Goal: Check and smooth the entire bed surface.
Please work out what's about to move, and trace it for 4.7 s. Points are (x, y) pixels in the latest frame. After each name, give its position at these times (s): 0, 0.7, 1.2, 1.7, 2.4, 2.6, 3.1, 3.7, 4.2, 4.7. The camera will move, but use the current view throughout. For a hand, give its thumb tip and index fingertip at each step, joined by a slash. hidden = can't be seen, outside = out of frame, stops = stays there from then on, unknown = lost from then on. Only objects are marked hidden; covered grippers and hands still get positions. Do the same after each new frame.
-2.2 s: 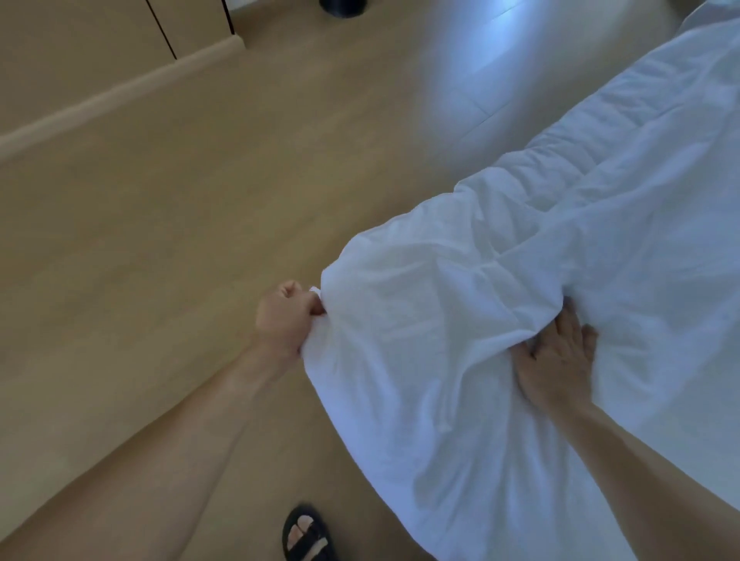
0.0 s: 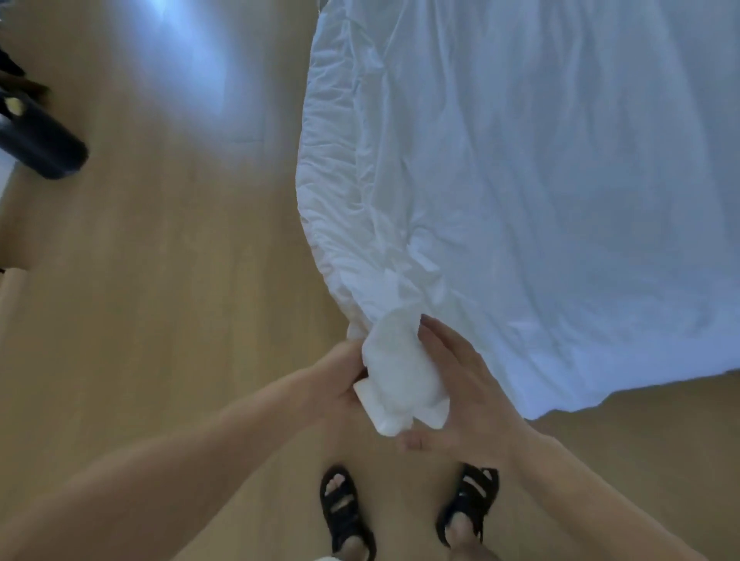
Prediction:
white duvet with cover: (532, 162) outside outside outside outside outside outside outside outside outside
left hand: (386, 355)/(400, 353) outside (684, 133)/(640, 103) outside outside outside outside outside outside outside
right hand: (390, 440)/(413, 321) outside outside outside outside outside outside outside outside outside

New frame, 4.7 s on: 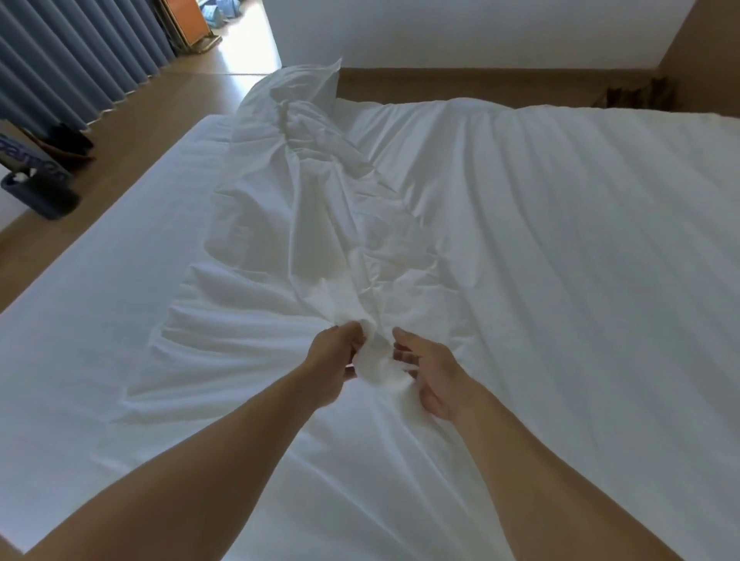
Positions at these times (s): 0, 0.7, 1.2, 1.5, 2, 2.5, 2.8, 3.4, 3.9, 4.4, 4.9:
white duvet with cover: (451, 307) (455, 289) (473, 309) (476, 330) (450, 407) outside outside outside outside outside outside
left hand: (363, 345)/(373, 339) (403, 355)/(413, 357) (403, 403)/(400, 359) (423, 397)/(413, 350) (453, 547)/(451, 465) outside outside outside outside outside outside
right hand: (391, 333)/(380, 353) (566, 224)/(558, 252) (462, 378)/(477, 384) (562, 369)/(575, 399) outside outside outside outside outside outside outside

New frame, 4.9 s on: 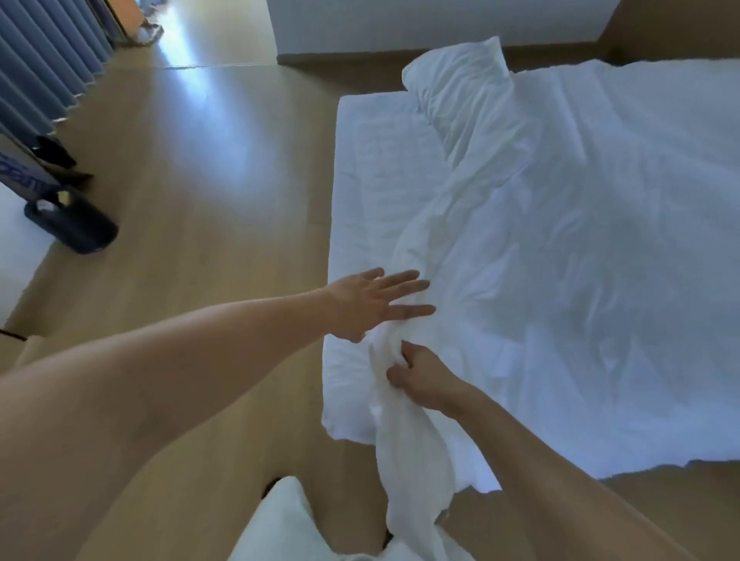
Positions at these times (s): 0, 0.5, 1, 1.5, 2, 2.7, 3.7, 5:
white duvet with cover: (572, 249) (501, 227) (447, 286) (401, 263) (404, 233) (436, 204) (414, 93) (380, 56)
left hand: (365, 323)/(430, 302) (313, 328)/(320, 328) (290, 363)/(291, 365) (318, 279)/(332, 272) (353, 208)/(356, 178) (390, 178)/(412, 167) (376, 83)/(384, 76) (348, 43)/(349, 44)
right hand: (392, 371)/(380, 361) (301, 411)/(305, 401) (272, 441)/(275, 425) (301, 303)/(326, 301) (280, 307)/(296, 293) (326, 219)/(335, 221) (368, 91)/(393, 117) (336, 103)/(344, 108)

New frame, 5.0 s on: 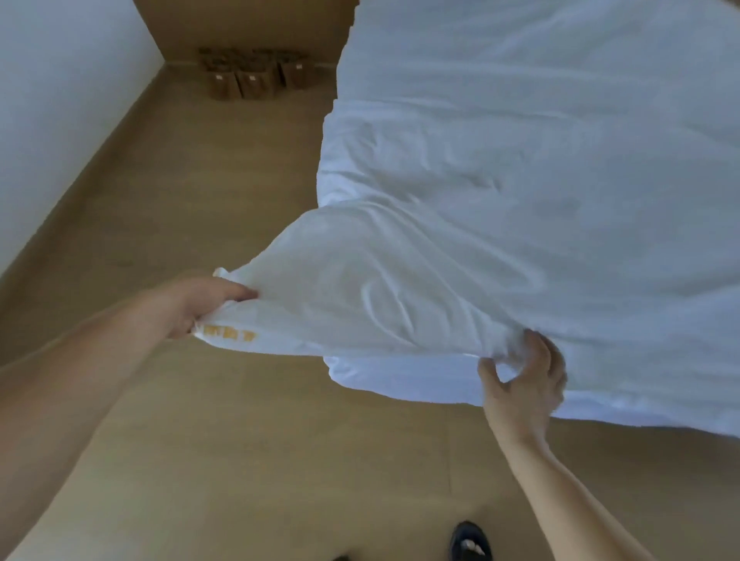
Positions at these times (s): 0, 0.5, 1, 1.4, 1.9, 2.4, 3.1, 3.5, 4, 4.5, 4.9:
white duvet with cover: (538, 191) (539, 252) (584, 274) (587, 287) (612, 284) (606, 280) (706, 287) outside outside outside outside
left hand: (262, 297)/(250, 300) (242, 383)/(237, 394) (238, 414)/(213, 392) (597, 493)/(627, 400) (570, 376)/(585, 384) (556, 354)/(574, 363) outside/(716, 375) outside (717, 335)/(736, 339) (715, 334)/(725, 326) (709, 341)/(721, 331)
right hand: (485, 361)/(520, 338) (499, 364)/(498, 347) (508, 466)/(503, 448) (493, 465)/(487, 465) (573, 419)/(569, 418) (596, 427)/(588, 421) (636, 453)/(647, 453) (648, 447)/(652, 455) (722, 399)/(703, 402) outside outside/(722, 482)

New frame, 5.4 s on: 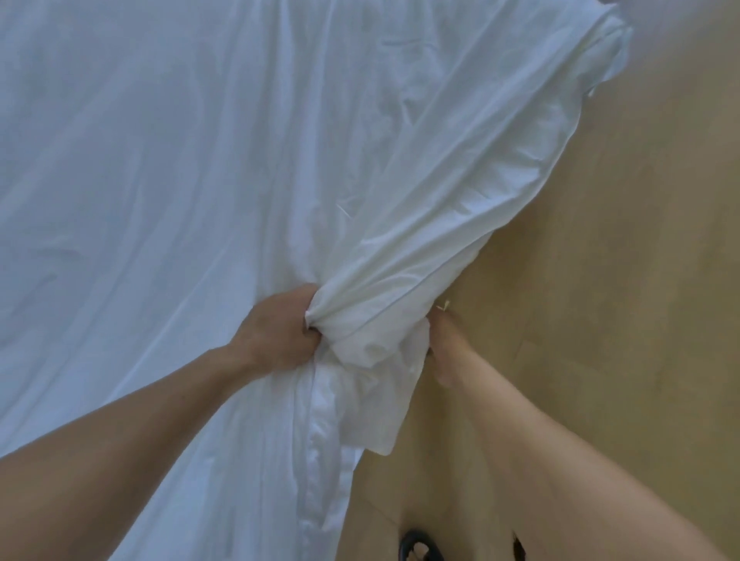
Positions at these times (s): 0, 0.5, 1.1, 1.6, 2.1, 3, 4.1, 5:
white duvet with cover: (225, 208) (204, 192) (299, 144) (344, 108) (359, 88) (458, 10) (422, 12) (268, 338)
left hand: (317, 322)/(322, 311) (270, 313)/(269, 302) (510, 237)/(466, 160) (503, 157)/(500, 105) (501, 134)/(495, 96) (580, 54)/(562, 39) (641, 71)/(635, 80) outside/(378, 552)
right hand: (413, 295)/(415, 306) (526, 334)/(510, 336) (501, 318)/(485, 321) (489, 246)/(475, 245) (490, 201)/(479, 200) (596, 180)/(589, 183) (624, 10)/(621, 14) (516, 208)/(518, 209)

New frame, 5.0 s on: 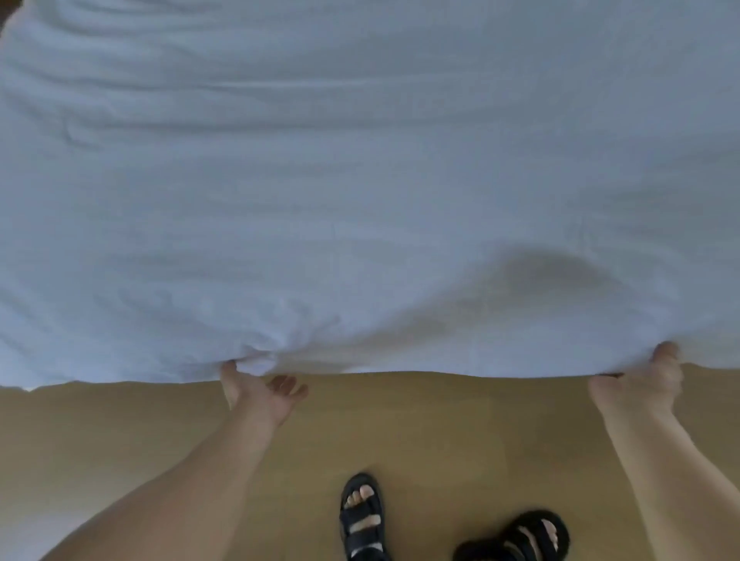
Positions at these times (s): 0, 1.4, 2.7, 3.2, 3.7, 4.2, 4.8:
white duvet with cover: (370, 174) (184, 219) (66, 44) (5, 10) outside outside outside
left hand: (244, 356)/(271, 370) (79, 396)/(83, 397) outside/(15, 210) outside outside outside/(64, 15) (57, 2)/(66, 14)
right hand: (653, 314)/(649, 317) (254, 461)/(268, 463) outside outside outside (22, 3)/outside outside

